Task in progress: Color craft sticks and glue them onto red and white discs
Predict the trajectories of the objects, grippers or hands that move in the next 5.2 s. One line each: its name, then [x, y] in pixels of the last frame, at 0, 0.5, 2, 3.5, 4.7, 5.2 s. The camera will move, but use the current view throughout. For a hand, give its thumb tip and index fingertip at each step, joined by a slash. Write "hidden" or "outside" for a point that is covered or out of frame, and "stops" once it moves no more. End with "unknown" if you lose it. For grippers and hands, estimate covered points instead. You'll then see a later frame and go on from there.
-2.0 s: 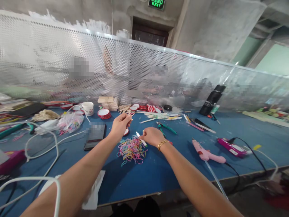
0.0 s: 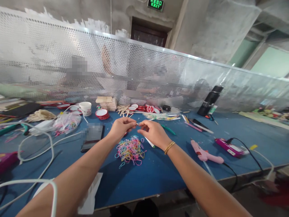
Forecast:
pink hot glue gun: [203, 155] [203, 155] [203, 155] [185, 137] [170, 146] [170, 147]
left hand: [137, 123]/[135, 123] [140, 125]/[137, 127] [141, 125]/[139, 125] [141, 125]/[138, 124] [143, 130]/[143, 123] [144, 130]/[144, 124]
right hand: [139, 131]/[140, 129] [139, 127]/[139, 127] [139, 126]/[140, 125] [181, 140]/[172, 137] [170, 151]/[159, 152] [171, 153]/[160, 154]

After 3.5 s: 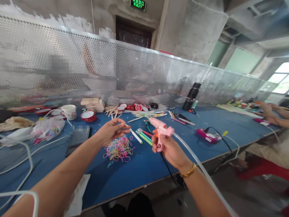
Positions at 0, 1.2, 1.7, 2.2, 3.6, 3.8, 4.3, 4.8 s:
pink hot glue gun: [163, 131] [149, 140] [149, 141] [149, 141] [158, 143] [178, 138] [182, 142] [181, 143]
left hand: [127, 124]/[124, 124] [128, 129]/[128, 123] [129, 129]/[130, 123] [128, 129]/[130, 123] [127, 126]/[128, 118] [127, 125]/[128, 117] [126, 126]/[128, 118] [124, 121]/[124, 114]
right hand: [161, 134]/[155, 133] [151, 145]/[142, 148] [152, 146]/[143, 149] [152, 146]/[143, 148] [163, 151]/[150, 151] [179, 147]/[170, 141] [187, 143]/[181, 137] [153, 132]/[151, 131]

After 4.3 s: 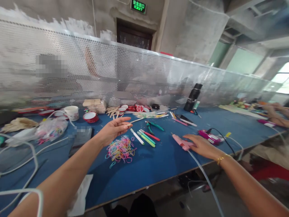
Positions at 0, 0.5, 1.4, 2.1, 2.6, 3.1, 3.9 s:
left hand: [128, 127]/[130, 119] [126, 122]/[127, 115] [117, 115]/[117, 107] [121, 119]/[121, 110] stops
right hand: [189, 145]/[183, 138] [155, 133]/[153, 132] unknown

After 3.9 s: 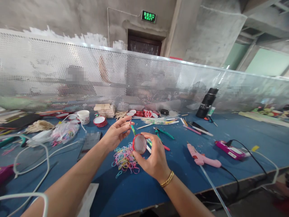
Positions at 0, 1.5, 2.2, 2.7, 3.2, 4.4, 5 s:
red and white disc with green stick: [140, 143] [140, 143] [144, 138] [133, 127] [130, 129] [132, 128] [132, 128]
left hand: [130, 125]/[131, 117] [129, 124]/[131, 122] [135, 130]/[137, 129] [129, 125]/[128, 128] [129, 126]/[126, 129] [128, 127]/[126, 129] [128, 128]/[127, 128]
right hand: [136, 151]/[144, 137] [135, 150]/[144, 136] [138, 142]/[148, 130] [136, 128]/[143, 113] [130, 137]/[133, 121] [131, 135]/[134, 123] [131, 134]/[134, 122]

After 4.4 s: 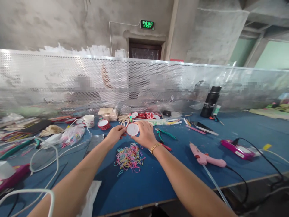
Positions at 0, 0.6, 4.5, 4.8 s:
red and white disc with green stick: [133, 129] [133, 129] [101, 125] [103, 123]
left hand: [128, 128]/[127, 130] [129, 129]/[128, 130] [124, 128]/[125, 121] [128, 129]/[128, 124]
right hand: [132, 136]/[134, 124] [132, 135]/[134, 123] [106, 126]/[107, 117] [125, 120]/[126, 113]

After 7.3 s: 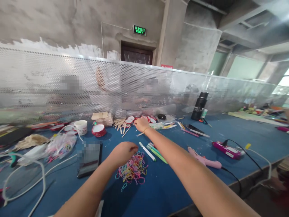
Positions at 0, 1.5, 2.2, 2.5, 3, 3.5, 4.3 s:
red patterned disc: [129, 121] [128, 120] [133, 112] [137, 119] [141, 117] stops
right hand: [135, 124]/[134, 125] [129, 120]/[127, 120] [134, 113]/[133, 111] [137, 119]/[138, 117] [126, 121]/[127, 121] [127, 117]/[128, 116] [127, 128]/[127, 128]

